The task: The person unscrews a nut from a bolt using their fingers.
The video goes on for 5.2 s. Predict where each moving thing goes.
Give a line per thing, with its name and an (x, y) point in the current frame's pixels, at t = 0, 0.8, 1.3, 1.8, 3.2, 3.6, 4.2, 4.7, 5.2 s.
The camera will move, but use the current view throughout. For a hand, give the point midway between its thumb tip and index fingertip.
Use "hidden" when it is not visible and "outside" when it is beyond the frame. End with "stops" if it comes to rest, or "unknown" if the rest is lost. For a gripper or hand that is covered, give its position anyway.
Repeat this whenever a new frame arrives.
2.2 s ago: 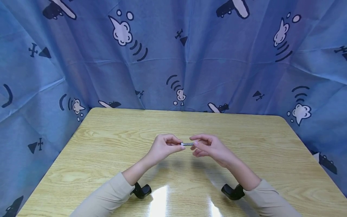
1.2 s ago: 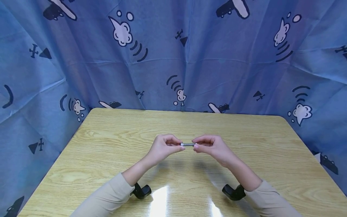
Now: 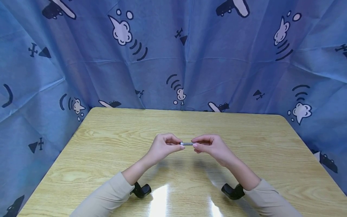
silver hex nut: (196, 143) (196, 142) (196, 142) (197, 143) (198, 142) (200, 143) (201, 143) (201, 145) (202, 147)
right hand: (198, 143) (199, 142) (199, 142) (200, 143) (202, 143) (204, 143) (205, 144) (206, 146) (206, 148)

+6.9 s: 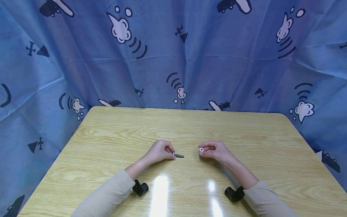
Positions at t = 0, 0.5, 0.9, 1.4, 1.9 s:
silver hex nut: (201, 149) (200, 152) (199, 154) (199, 156) (199, 157)
right hand: (205, 150) (205, 153) (204, 155) (203, 157) (203, 158)

